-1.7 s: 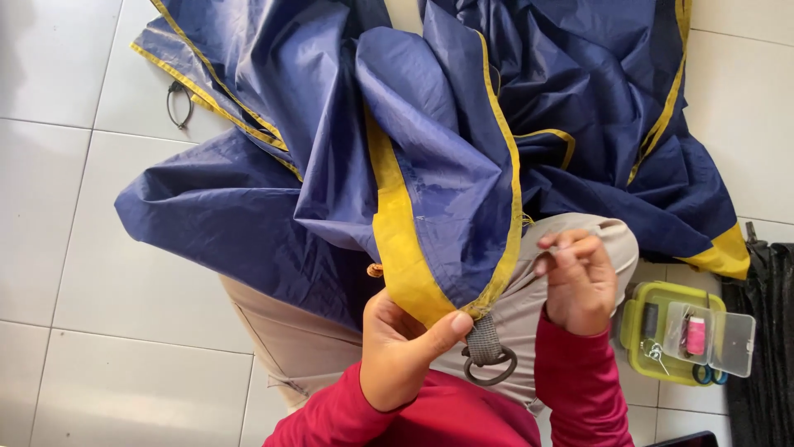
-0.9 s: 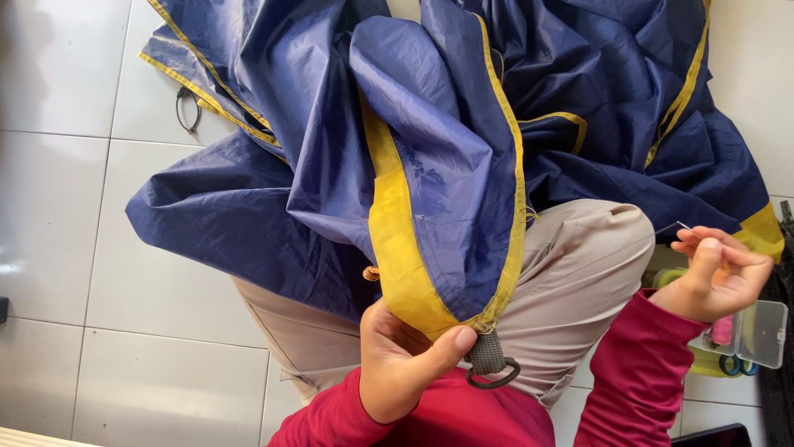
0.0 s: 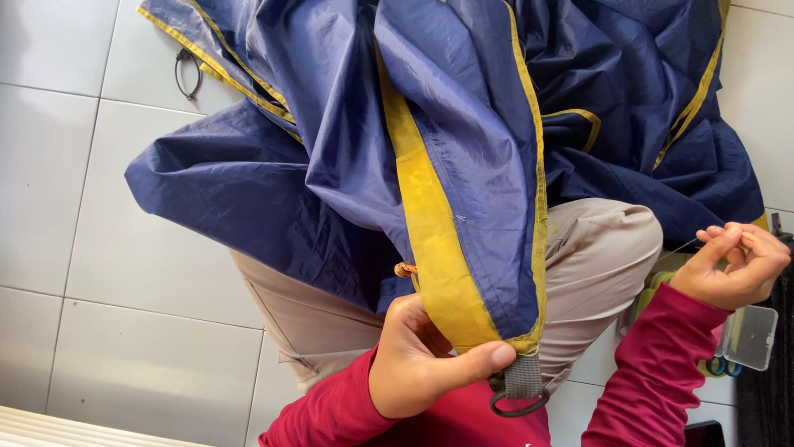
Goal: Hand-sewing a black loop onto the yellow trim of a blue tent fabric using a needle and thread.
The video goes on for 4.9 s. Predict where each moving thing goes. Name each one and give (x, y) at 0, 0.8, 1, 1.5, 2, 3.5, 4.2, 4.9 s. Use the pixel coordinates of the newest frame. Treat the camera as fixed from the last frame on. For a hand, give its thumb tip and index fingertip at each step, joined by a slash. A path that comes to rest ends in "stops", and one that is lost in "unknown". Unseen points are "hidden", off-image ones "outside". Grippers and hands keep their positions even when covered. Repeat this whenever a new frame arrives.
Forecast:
left hand: (500, 360)/(504, 321) (494, 347)/(499, 317) (494, 351)/(498, 318) (497, 343)/(499, 311) (496, 340)/(499, 307) (500, 336)/(509, 302) (495, 335)/(509, 306) (497, 337)/(510, 312)
right hand: (738, 217)/(742, 236) (540, 340)/(552, 328) (529, 342)/(534, 333) (521, 332)/(527, 326) (506, 326)/(520, 319) (497, 329)/(526, 328) (488, 334)/(523, 328) (491, 341)/(526, 330)

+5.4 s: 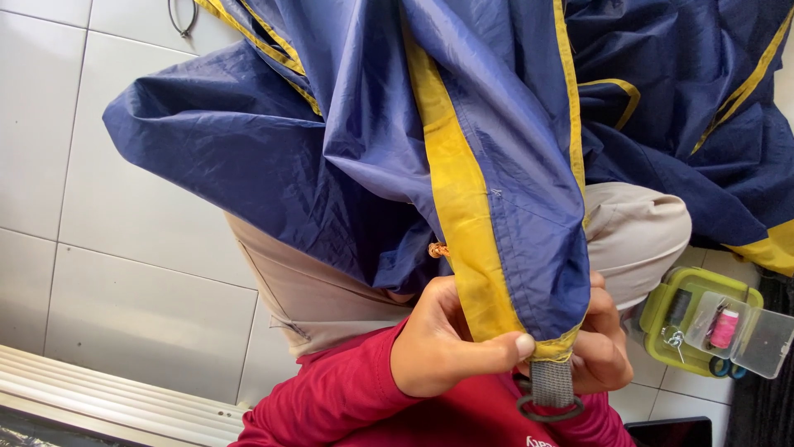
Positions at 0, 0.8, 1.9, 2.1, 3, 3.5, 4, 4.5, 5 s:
left hand: (519, 351)/(534, 320) (508, 336)/(521, 306) (523, 333)/(534, 302) (530, 340)/(536, 305) (531, 349)/(543, 313) (530, 349)/(540, 319) (529, 350)/(542, 319) (523, 345)/(539, 312) (525, 346)/(542, 312)
right hand: (505, 339)/(545, 341) (499, 341)/(539, 327) (623, 308)/(629, 298) (591, 336)/(607, 317) (527, 352)/(560, 334) (545, 346)/(556, 339) (538, 341)/(553, 336) (527, 326)/(557, 325) (521, 316)/(554, 320)

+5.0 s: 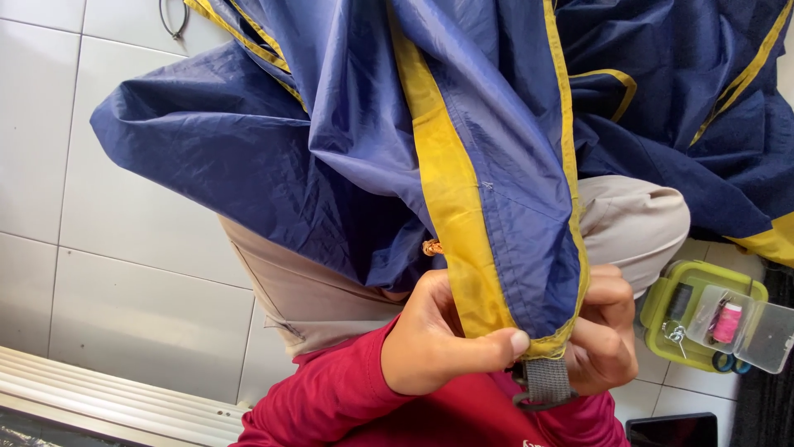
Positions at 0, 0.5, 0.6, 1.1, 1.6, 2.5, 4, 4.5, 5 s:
blue tent fabric with yellow trim and strap loop: (471, 124) (471, 125) (471, 125) (468, 128) (466, 127) (464, 128) (460, 133) (455, 132) (455, 127)
left hand: (514, 347)/(531, 312) (514, 345)/(531, 314) (515, 344)/(532, 312) (516, 340)/(528, 308) (515, 341)/(530, 304) (519, 341)/(533, 298) (513, 347)/(526, 315) (503, 335)/(516, 305) (497, 318)/(503, 292)
right hand: (513, 316)/(545, 320) (524, 325)/(545, 323) (523, 326)/(545, 323) (518, 330)/(546, 332) (522, 343)/(541, 338) (520, 341)/(545, 330) (519, 336)/(546, 334) (498, 336)/(539, 325) (500, 323)/(527, 313)

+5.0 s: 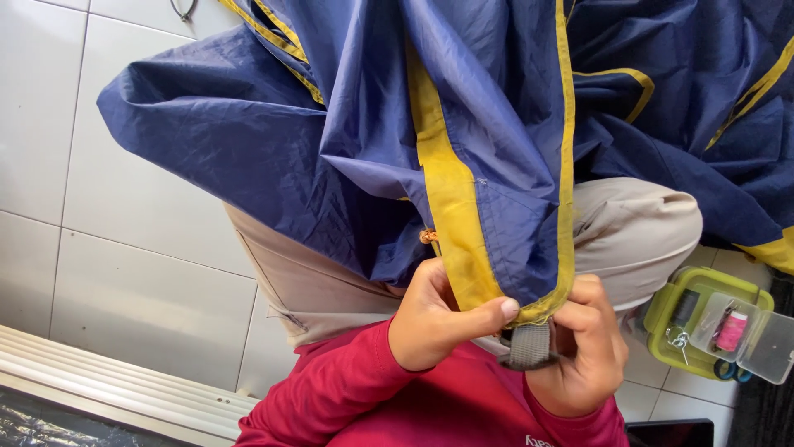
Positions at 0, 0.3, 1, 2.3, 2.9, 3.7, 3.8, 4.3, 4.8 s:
blue tent fabric with yellow trim and strap loop: (471, 120) (472, 119) (462, 118) (464, 114) (454, 119) (457, 124) (457, 125) (466, 130) (468, 132)
sewing needle with thread: hidden hidden (524, 276) (533, 268) (662, 302) hidden hidden hidden hidden
left hand: (506, 314)/(513, 289) (501, 311)/(507, 291) (504, 286)/(503, 270) (524, 272)/(526, 264) (497, 259)/(498, 249) (492, 291)/(492, 258) (493, 295)/(491, 262) (525, 321)/(516, 273) (529, 319)/(520, 275)
right hand: (508, 320)/(537, 311) (507, 323)/(554, 312) (514, 287)/(526, 280) (534, 268)/(551, 272) (655, 302)/(692, 297) (676, 326)/(719, 383) (716, 326)/(748, 391) unknown

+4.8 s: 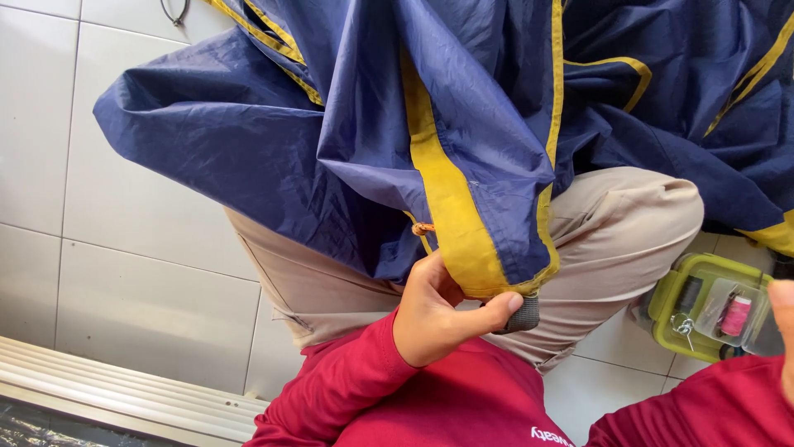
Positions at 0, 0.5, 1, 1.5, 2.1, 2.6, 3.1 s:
sewing needle with thread: hidden (600, 310) (559, 313) (570, 326) (571, 329) (564, 323) (545, 310)
left hand: (521, 308)/(512, 265) (509, 315)/(508, 270) (510, 320)/(506, 272) (514, 323)/(509, 279) (515, 321)/(511, 280) (514, 309)/(507, 281) (517, 297)/(508, 281)

